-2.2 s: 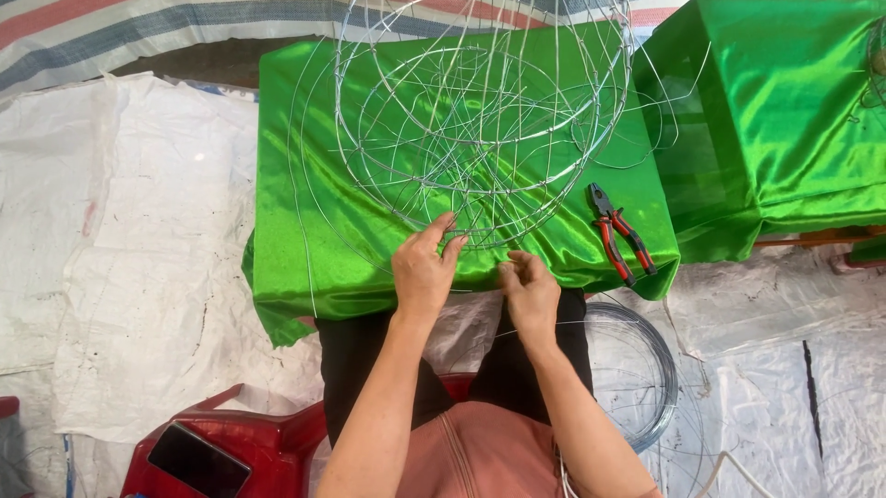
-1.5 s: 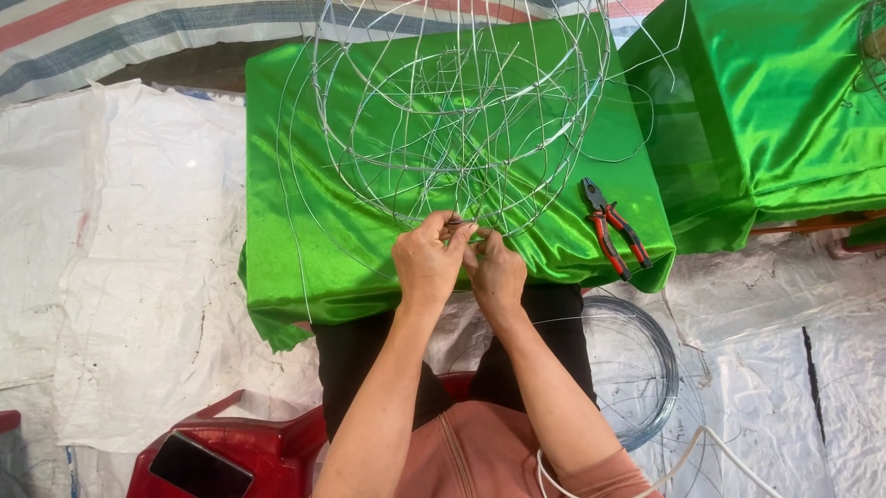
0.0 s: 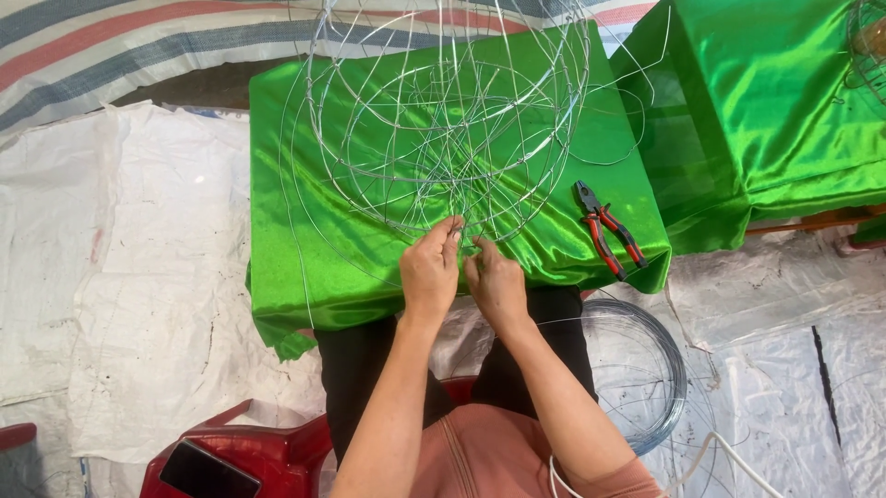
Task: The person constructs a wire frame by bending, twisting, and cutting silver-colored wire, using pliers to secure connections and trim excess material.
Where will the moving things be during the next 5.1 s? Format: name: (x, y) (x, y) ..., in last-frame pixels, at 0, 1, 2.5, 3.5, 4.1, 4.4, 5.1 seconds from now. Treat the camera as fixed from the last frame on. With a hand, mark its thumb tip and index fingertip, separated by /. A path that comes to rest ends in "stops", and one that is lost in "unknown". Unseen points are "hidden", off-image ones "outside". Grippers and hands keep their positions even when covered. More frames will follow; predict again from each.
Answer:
round silver wire frame: (448, 105) (447, 129) (447, 129) (447, 129) (441, 103) (440, 102) (467, 93)
long silver wire strand: hidden (440, 314) (400, 371) (320, 362) (380, 325) (401, 323) (430, 321)
left hand: (457, 234)/(462, 221) (418, 327)/(423, 316) (288, 366)/(308, 347) (388, 307)/(400, 292) (438, 266)/(456, 252) (463, 253)/(480, 240) (478, 239)/(480, 206)
right hand: (466, 261)/(471, 243) (450, 305)/(450, 292) (488, 362)/(461, 357) (525, 261)/(517, 247) (479, 265)/(481, 236) (483, 260)/(484, 231) (485, 274)/(484, 271)

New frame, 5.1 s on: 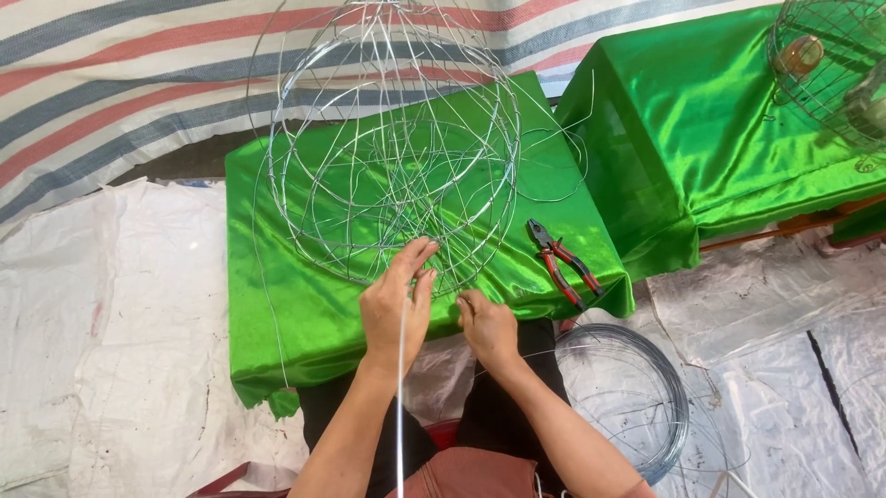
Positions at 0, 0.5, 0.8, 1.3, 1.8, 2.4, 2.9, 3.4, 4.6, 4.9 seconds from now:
long silver wire strand: (401, 353) (522, 329) (539, 334) (498, 300) (489, 292) (504, 314) (506, 322) (498, 321) (573, 320) (608, 198)
left hand: (429, 271)/(426, 242) (439, 278)/(417, 238) (451, 250)/(441, 228) (436, 255)/(440, 257) (449, 260)/(455, 255) (448, 281)/(437, 242) (439, 272)/(439, 239) (438, 272)/(438, 237) (447, 273)/(447, 274) (449, 275)/(450, 276)
right hand: (458, 304)/(458, 301) (551, 352)/(556, 359) (572, 358)/(578, 365) (488, 302)/(489, 291) (482, 298)/(478, 294) (505, 323)/(496, 314) (504, 326)/(498, 321) (498, 326)/(492, 320) (545, 323)/(537, 328) (524, 223)/(507, 233)

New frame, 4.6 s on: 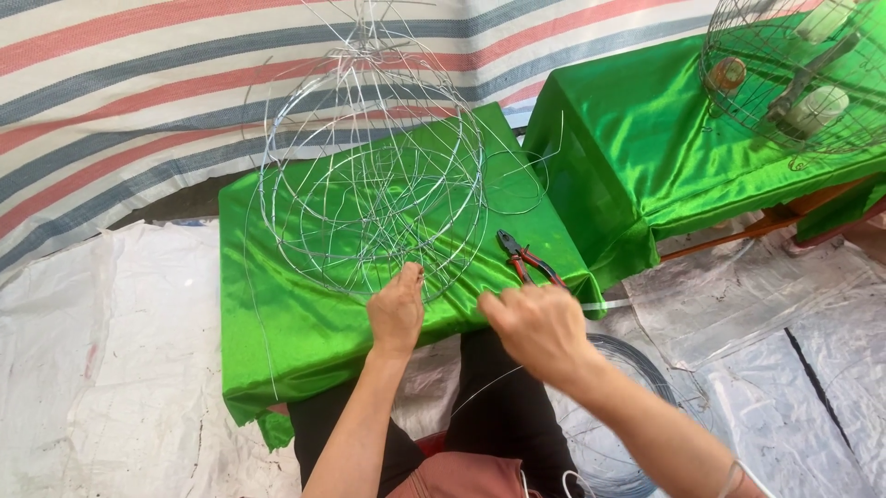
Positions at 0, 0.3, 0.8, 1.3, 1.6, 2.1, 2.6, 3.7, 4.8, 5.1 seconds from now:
long silver wire strand: (533, 308) (552, 197) (547, 217) (459, 319) (469, 365) (482, 367) (467, 378) (400, 281) (400, 243) (425, 264)
left hand: (420, 278)/(421, 279) (423, 279)/(424, 280) (418, 282)/(419, 267) (404, 267)/(411, 268) (406, 268)/(416, 270) (398, 291)/(415, 288) (420, 288)/(437, 282) (417, 276)/(430, 274) (425, 297)/(440, 295) (422, 301)/(428, 287)
right hand: (502, 307)/(496, 313) (476, 219)/(464, 230) (459, 265)/(461, 279) (442, 331)/(433, 317) (412, 312)/(407, 293) (426, 307)/(414, 308) (430, 334)/(431, 326) (379, 290)/(371, 302) (386, 256)/(381, 246) (428, 254)/(421, 233)

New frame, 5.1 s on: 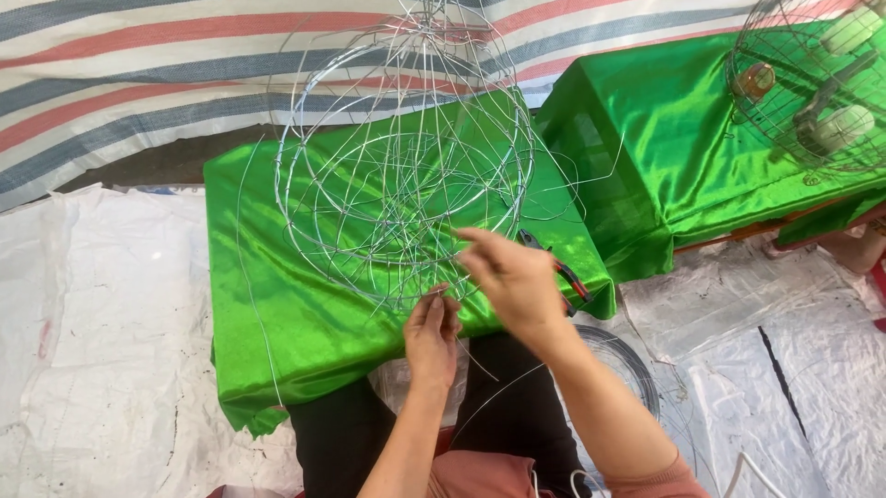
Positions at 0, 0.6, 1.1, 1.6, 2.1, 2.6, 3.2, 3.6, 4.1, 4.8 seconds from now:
round silver wire frame: (404, 163) (407, 155) (414, 162) (419, 170) (419, 172) (419, 173) (422, 169) (423, 163) (416, 158) (416, 160)
red and black pliers: (561, 273) (550, 257) (531, 350) (474, 356) (472, 350) (467, 351) (463, 353) (471, 355) (500, 288) (488, 281)
long silver wire strand: (443, 263) (442, 271) (450, 275) hidden hidden hidden hidden hidden (600, 163) (605, 163)
left hand: (439, 302)/(446, 287) (438, 301)/(444, 288) (448, 307)/(452, 291) (454, 310)/(457, 293) (452, 310)/(456, 294) (454, 312)/(456, 296) (451, 308)/(453, 291) (443, 306)/(452, 303) (437, 297)/(444, 292) (441, 297)/(446, 293)
right hand: (460, 259)/(455, 236) (547, 279)/(560, 276) (532, 396)/(510, 368) (503, 403)/(464, 373) (501, 407)/(457, 369) (486, 392)/(460, 370) (468, 392)/(460, 374) (481, 398)/(458, 372) (529, 304)/(512, 285) (523, 278)/(510, 266)

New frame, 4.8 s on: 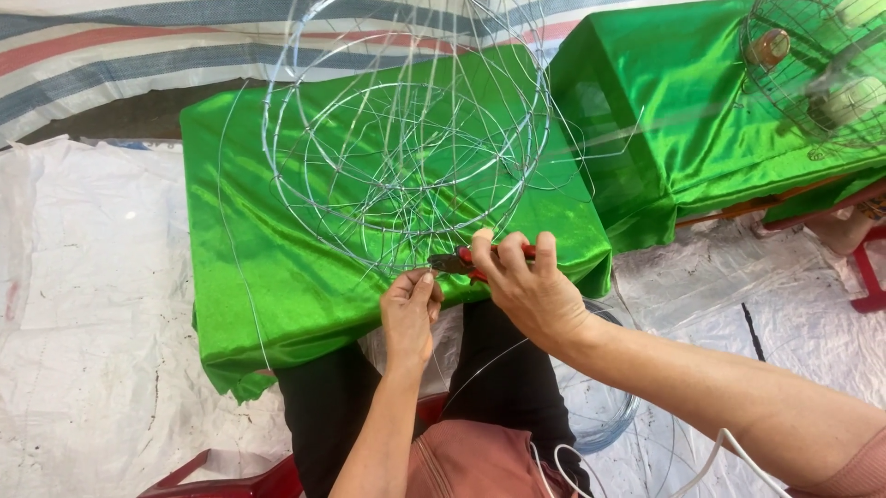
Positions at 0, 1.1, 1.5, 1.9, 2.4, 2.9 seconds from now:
red and black pliers: (482, 263) (489, 307) (481, 292) (480, 286) (480, 283) (530, 295)
long silver wire strand: (609, 138) (608, 143) (608, 144) (639, 159) (626, 169) (640, 176)
right hand: (517, 260)/(504, 246) (512, 352)/(493, 321) (505, 334)/(492, 299) (507, 318)/(500, 299) (510, 316)/(496, 297) (538, 336)/(532, 309)

